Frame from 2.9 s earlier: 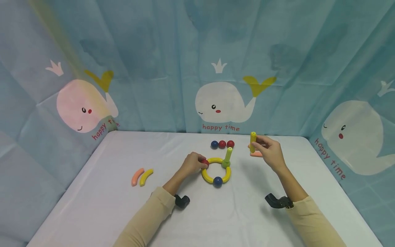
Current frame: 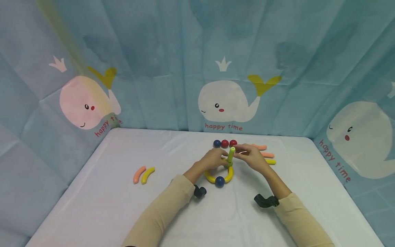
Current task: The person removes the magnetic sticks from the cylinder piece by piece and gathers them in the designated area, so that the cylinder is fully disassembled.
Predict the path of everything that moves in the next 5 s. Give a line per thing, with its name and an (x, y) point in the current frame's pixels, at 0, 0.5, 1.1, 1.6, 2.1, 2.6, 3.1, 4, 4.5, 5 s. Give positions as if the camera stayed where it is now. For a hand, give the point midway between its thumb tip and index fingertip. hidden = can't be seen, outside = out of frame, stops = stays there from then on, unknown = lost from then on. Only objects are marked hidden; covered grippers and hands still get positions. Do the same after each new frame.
lime green straight magnetic stick: (231, 155) (231, 154) (232, 152) (235, 153) (247, 157) (258, 164) (264, 169) (269, 169) (273, 170) (273, 170)
left hand: (227, 162) (227, 165) (226, 165) (226, 164) (226, 164) (226, 165) (226, 164) (226, 162) (208, 158) (206, 164)
right hand: (229, 152) (226, 153) (229, 150) (231, 148) (239, 155) (253, 165) (258, 171) (254, 167) (230, 158) (209, 161)

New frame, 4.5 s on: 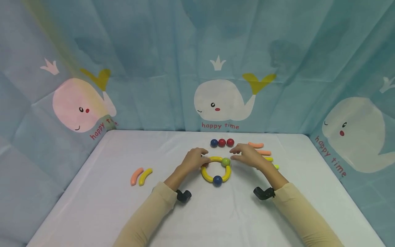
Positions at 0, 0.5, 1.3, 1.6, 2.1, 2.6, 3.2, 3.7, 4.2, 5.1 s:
yellow curved magnetic stick: (215, 158) (211, 159) (213, 156) (214, 157) (217, 157) (214, 159) (209, 166) (201, 174) stops
yellow curved magnetic stick: (206, 175) (206, 175) (206, 175) (206, 175) (205, 177) (210, 183) (227, 192) (231, 194) stops
green magnetic ball: (226, 162) hidden hidden hidden (225, 162) (225, 161) (219, 164) (213, 170) stops
blue magnetic ball: (217, 180) (217, 180) (217, 180) (217, 180) (217, 182) (224, 184) (235, 182) stops
red magnetic ball: hidden (205, 163) (205, 163) (205, 164) (205, 164) (206, 170) (214, 185) (219, 193) stops
left hand: (206, 158) (203, 163) (203, 164) (203, 164) (203, 164) (204, 171) (213, 188) (218, 198) (214, 192) (200, 177)
right hand: (227, 157) (206, 161) (209, 159) (213, 157) (220, 165) (218, 164) (213, 167) (206, 173) stops

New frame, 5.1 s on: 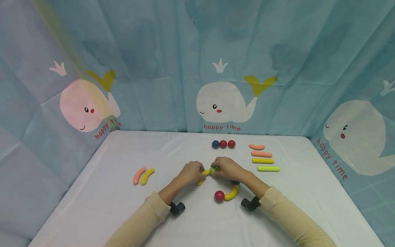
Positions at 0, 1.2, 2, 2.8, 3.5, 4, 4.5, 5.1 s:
yellow curved magnetic stick: (204, 175) (185, 174) (157, 175) (155, 175) stops
green magnetic ball: (213, 172) (213, 171) (213, 170) (214, 171) (215, 171) (212, 168) (206, 166) (193, 146)
left hand: (201, 177) (182, 175) (151, 176) (165, 169) (212, 172) (211, 170) (205, 167) (191, 148)
right hand: (208, 173) (209, 173) (209, 173) (215, 170) (220, 173) stops

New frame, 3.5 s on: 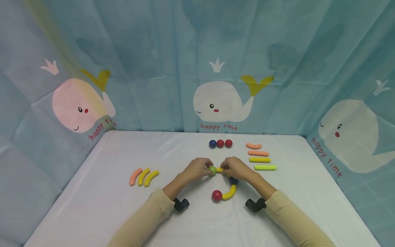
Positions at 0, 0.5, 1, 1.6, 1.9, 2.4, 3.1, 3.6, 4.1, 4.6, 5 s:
green magnetic ball: (212, 171) (209, 168) (204, 166) (190, 146) (185, 144) stops
left hand: (210, 171) (208, 170) (202, 167) (188, 147) (183, 143) (182, 143) (186, 138) (217, 164) (224, 175) stops
right hand: (218, 172) (217, 173) (218, 173) (217, 173) (218, 173) (217, 173) (223, 173) (228, 180) stops

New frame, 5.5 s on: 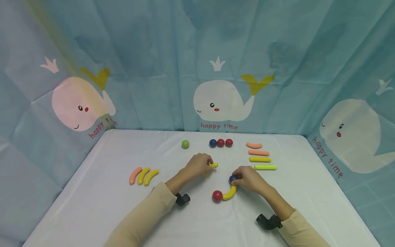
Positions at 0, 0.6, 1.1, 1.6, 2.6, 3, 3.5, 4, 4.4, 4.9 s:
yellow curved magnetic stick: (212, 165) (181, 170) (165, 174) (164, 175) stops
blue magnetic ball: (233, 180) (233, 180) (233, 180) (233, 179) (232, 179) (232, 179) (232, 179) (232, 177) (232, 178) (230, 166)
left hand: (209, 169) (178, 171) (159, 175) (159, 176) (226, 198) (222, 200) stops
right hand: (228, 182) (229, 182) (228, 182) (228, 181) (228, 181) (228, 181) (228, 181) (228, 179) (228, 178) (226, 167)

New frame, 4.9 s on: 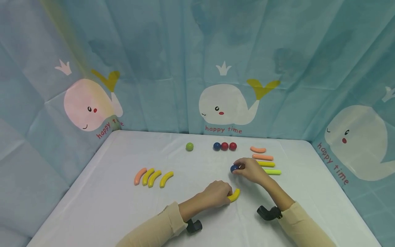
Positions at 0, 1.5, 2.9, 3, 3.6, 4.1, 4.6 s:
blue magnetic ball: (234, 169) (208, 144) (210, 147) stops
red magnetic ball: hidden hidden (221, 194) (221, 195) (220, 195) (214, 190) (206, 173)
left hand: (227, 203) (226, 203) (221, 197) (220, 197) (219, 199) (212, 194) (205, 175)
right hand: (230, 170) (202, 146) (223, 174) (223, 182) (227, 203) stops

